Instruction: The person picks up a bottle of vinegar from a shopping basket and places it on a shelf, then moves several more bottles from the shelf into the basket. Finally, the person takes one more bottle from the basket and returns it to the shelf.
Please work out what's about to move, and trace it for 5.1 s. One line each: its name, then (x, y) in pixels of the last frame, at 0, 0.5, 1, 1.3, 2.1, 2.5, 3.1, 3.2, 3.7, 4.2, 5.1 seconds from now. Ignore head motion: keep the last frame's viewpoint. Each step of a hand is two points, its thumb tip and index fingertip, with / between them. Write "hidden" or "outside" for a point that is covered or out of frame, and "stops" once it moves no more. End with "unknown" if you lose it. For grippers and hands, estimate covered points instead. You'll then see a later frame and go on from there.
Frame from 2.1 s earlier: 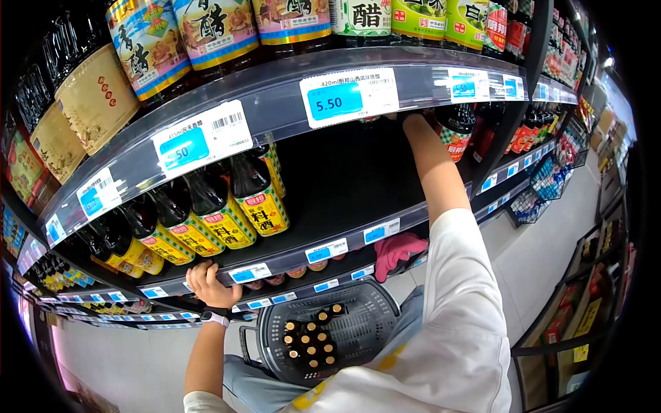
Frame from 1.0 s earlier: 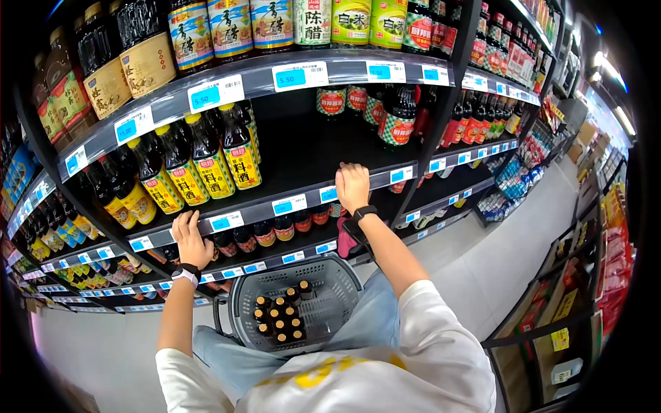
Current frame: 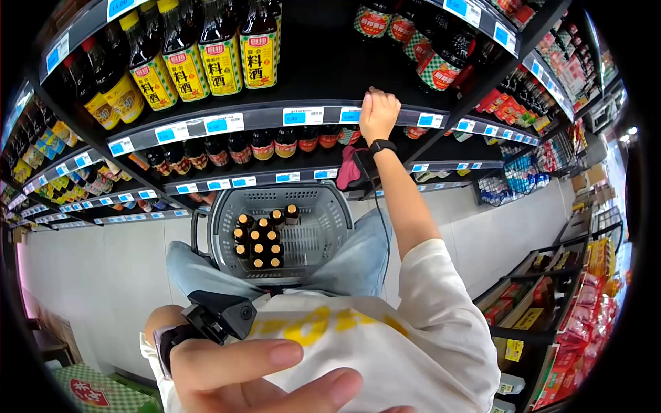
left hand: outside outside/(404, 374) (363, 400)/(400, 381) (340, 389)/(385, 384) (192, 255)/(185, 234) (181, 289)/(171, 278) (235, 334)/(235, 337) (233, 332)/(233, 335) (225, 309)/(225, 312) (222, 302)/(222, 305) (224, 341)/(223, 343)

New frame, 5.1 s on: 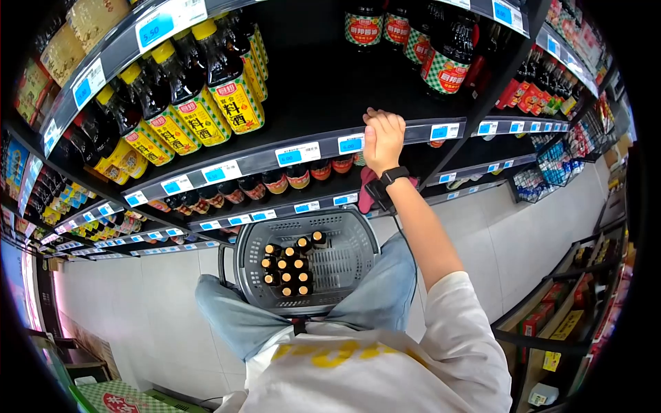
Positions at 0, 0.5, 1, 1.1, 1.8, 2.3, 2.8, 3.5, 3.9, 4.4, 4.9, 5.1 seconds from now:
yellow-label vinegar bottle: (303, 289) (303, 289) (303, 289) (303, 289) (303, 290) (309, 288) (307, 291) (307, 292) (305, 292) (277, 308) (273, 294) (255, 290)
left hand: (255, 364)/(255, 366) (238, 354)/(234, 354) (230, 322)/(229, 306) (230, 319)/(230, 303) (224, 316)/(223, 302) (224, 314)/(223, 301) (224, 312)/(224, 298) (223, 312)/(222, 298) (224, 315)/(222, 301) (279, 313)/(272, 284) (276, 296)/(279, 281) (253, 285)/(263, 275)
right hand: (365, 124)/(365, 115) (359, 122)/(365, 115) (331, 223)/(333, 199) (330, 232)/(333, 210) (300, 280)/(304, 278) (306, 278)/(309, 281) (302, 279)/(302, 282) (300, 283)/(303, 287) (300, 285)/(303, 286) (291, 298)/(292, 300) (275, 272)/(272, 261) (290, 290)/(287, 283)

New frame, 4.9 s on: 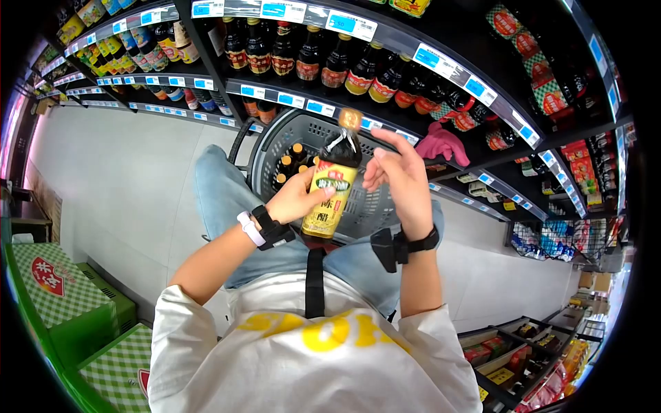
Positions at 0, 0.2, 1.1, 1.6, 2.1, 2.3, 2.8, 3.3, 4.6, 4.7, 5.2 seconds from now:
yellow-label vinegar bottle: (333, 183) (322, 163) (363, 160) (568, 72) (549, 58) (544, 55) (537, 51) (538, 53) (531, 50) stops
left hand: (334, 187)/(337, 173) (320, 159)/(329, 156) (356, 199)/(354, 150) (491, 96)/(494, 54) (511, 62)/(518, 33) (511, 61)/(514, 33) (515, 57)/(516, 30) (517, 61)/(514, 29) (511, 60)/(509, 30) (499, 62)/(496, 32) (429, 81)/(429, 81)
right hand: (378, 149)/(371, 138) (359, 186)/(354, 177) (349, 215)/(345, 192) (369, 190)/(360, 189) (364, 187)/(356, 186) (360, 183)/(354, 184) (361, 183)/(355, 185) (358, 184)/(352, 185) (363, 188)/(356, 188) stops

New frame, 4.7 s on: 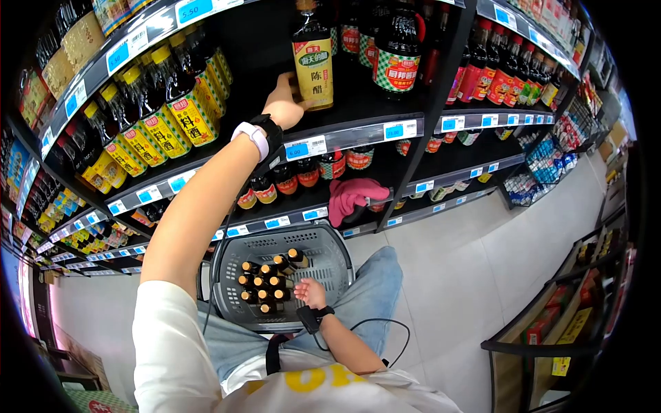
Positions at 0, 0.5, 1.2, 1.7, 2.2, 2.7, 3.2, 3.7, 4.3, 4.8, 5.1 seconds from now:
yellow-label vinegar bottle: (266, 307) (266, 307) (264, 304) (272, 300) (267, 297) (256, 284) (262, 281) (289, 267) (355, 130) (317, 71) (324, 66)
left hand: (309, 100)/(291, 73) (250, 184)/(252, 183) (273, 297)/(269, 289) (282, 296)/(278, 291) (275, 296)/(265, 292) (232, 266)/(228, 271) (265, 293)/(256, 268) (298, 285)/(285, 259) (189, 194)/(170, 171) (185, 184)/(176, 167) (183, 181)/(176, 167)
right hand: (304, 276)/(299, 278) (302, 278)/(297, 280) (292, 284)/(289, 287) (292, 284)/(289, 287) (295, 283)/(293, 285) (273, 294)/(279, 279) (271, 309)/(271, 287) (279, 282)/(303, 260) (319, 142)/(353, 118) (300, 93)/(338, 71) (308, 90)/(343, 71)

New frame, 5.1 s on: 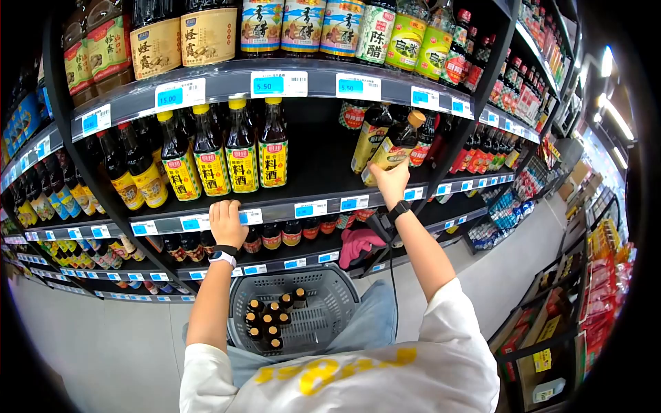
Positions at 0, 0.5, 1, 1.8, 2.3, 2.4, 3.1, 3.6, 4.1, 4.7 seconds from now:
yellow-label vinegar bottle: (393, 150) (383, 147) (373, 140) (361, 124) (356, 126) (356, 126) (356, 126) stops
right hand: (371, 161)/(393, 151) (364, 158)/(387, 150) (356, 149)/(378, 142) (346, 131)/(366, 124) (343, 139)/(361, 131) (344, 140)/(360, 132) (341, 140)/(358, 137) (339, 218)/(338, 216) (282, 320)/(282, 310) (292, 325)/(294, 320)

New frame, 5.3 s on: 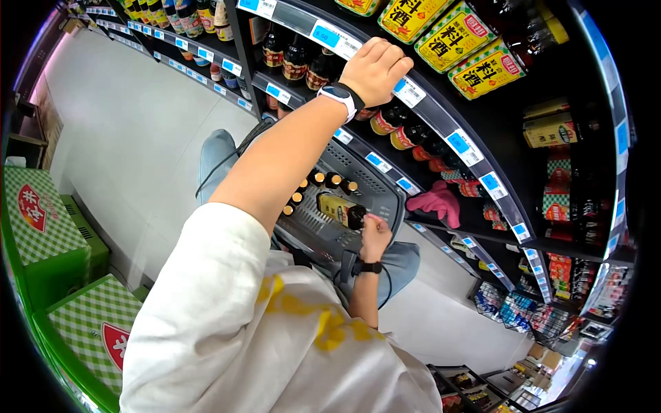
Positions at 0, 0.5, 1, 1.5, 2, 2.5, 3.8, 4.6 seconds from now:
yellow-label vinegar bottle: (344, 212) (487, 247) (582, 208) (572, 179) (562, 164) (559, 157) (554, 141) (561, 139)
right hand: (365, 215)/(366, 213) (532, 254)/(530, 257) (610, 215)/(607, 218) (597, 166)/(600, 174) (590, 144)/(601, 144) (571, 138)/(592, 151) (569, 124)/(580, 130) (327, 192)/(328, 186)

